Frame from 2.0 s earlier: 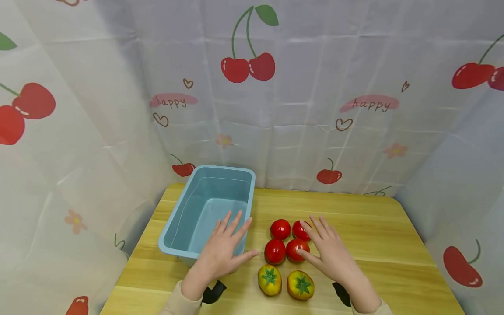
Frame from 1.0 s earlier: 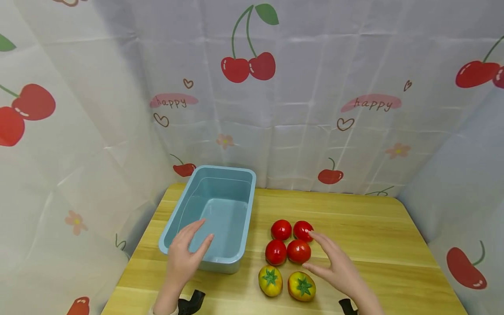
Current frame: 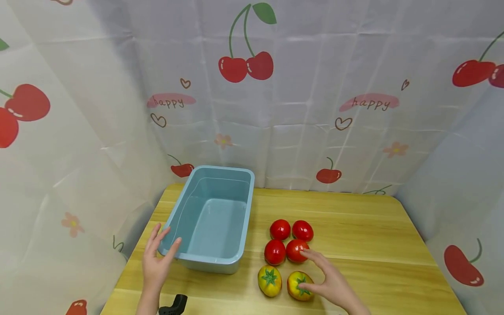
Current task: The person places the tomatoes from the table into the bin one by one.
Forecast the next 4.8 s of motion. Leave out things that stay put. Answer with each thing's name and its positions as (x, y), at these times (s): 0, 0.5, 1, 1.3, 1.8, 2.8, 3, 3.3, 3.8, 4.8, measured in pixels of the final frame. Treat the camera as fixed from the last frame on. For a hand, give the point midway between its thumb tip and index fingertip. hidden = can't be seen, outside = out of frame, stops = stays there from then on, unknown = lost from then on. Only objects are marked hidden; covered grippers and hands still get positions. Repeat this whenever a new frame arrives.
yellow and red tomato with green leaves: (299, 285) (299, 285) (299, 284) (299, 284) (300, 283) (302, 269) (301, 265) (301, 259) (300, 247) (284, 224)
right hand: (301, 268) (300, 276) (299, 280) (298, 282) (298, 281) (301, 267) (301, 263) (301, 256) (301, 245) (286, 222)

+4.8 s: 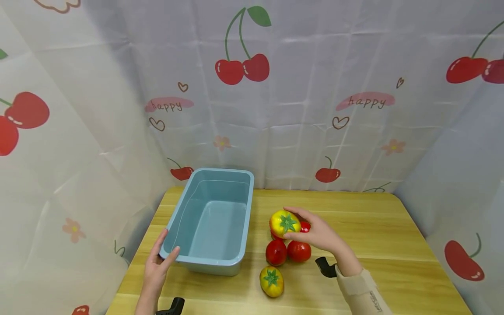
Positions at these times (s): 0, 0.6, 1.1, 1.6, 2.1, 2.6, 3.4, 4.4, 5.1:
yellow and red tomato with green leaves: (284, 224) (266, 218) (248, 220) (236, 221) (230, 223) (232, 225) (218, 251) stops
right hand: (286, 222) (267, 216) (250, 217) (237, 219) (231, 220) (232, 222) (237, 220) (262, 211) (285, 204)

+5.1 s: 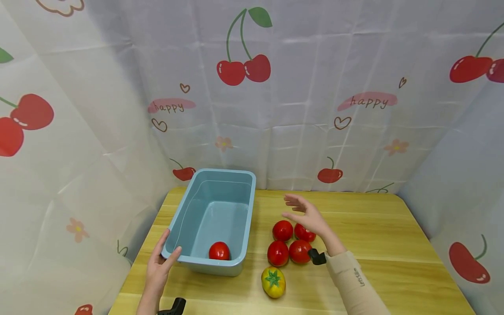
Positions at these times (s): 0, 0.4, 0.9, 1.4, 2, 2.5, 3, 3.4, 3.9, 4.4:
red tomato: (305, 234) (305, 234) (305, 234) (305, 234) (305, 234) (305, 228) (305, 228) (306, 227) (306, 222) (304, 219)
right hand: (286, 205) (292, 204) (298, 206) (301, 212) (302, 219) (302, 223) (303, 224) (304, 223) (303, 218) (302, 215)

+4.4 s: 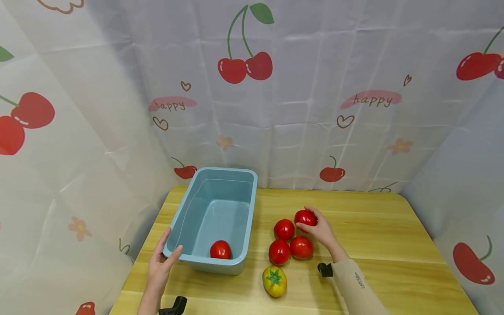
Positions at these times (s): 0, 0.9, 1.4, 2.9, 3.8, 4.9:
red tomato: (306, 220) (300, 215) (296, 212) (281, 208) (265, 209) (243, 219)
right hand: (304, 214) (298, 210) (293, 209) (279, 204) (262, 207) (238, 217)

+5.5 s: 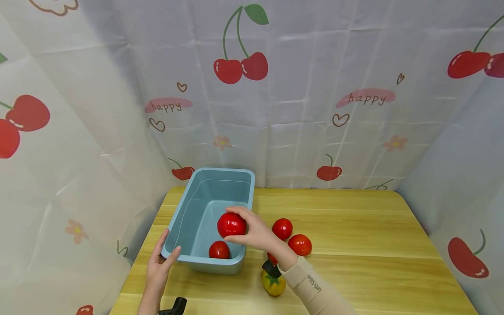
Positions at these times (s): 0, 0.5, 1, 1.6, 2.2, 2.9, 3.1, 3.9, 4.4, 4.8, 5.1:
red tomato: (232, 226) (229, 238) (210, 246) stops
right hand: (226, 224) (223, 228) (230, 223) (241, 212) (252, 209) (264, 216) (268, 220) (273, 231) (273, 235) (273, 238) (273, 240)

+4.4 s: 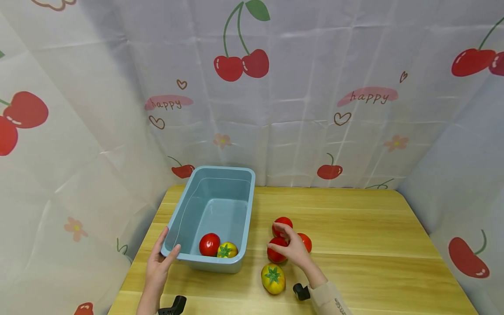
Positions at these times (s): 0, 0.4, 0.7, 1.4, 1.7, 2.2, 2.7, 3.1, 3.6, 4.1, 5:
red tomato: (276, 250) (276, 250) (277, 249) (276, 248) (276, 248) (276, 249) (276, 248) (276, 246) (277, 235) (275, 227) (265, 214)
right hand: (273, 234) (273, 237) (273, 239) (272, 243) (273, 244) (272, 246) (273, 244) (273, 240) (275, 230) (276, 222) (268, 208)

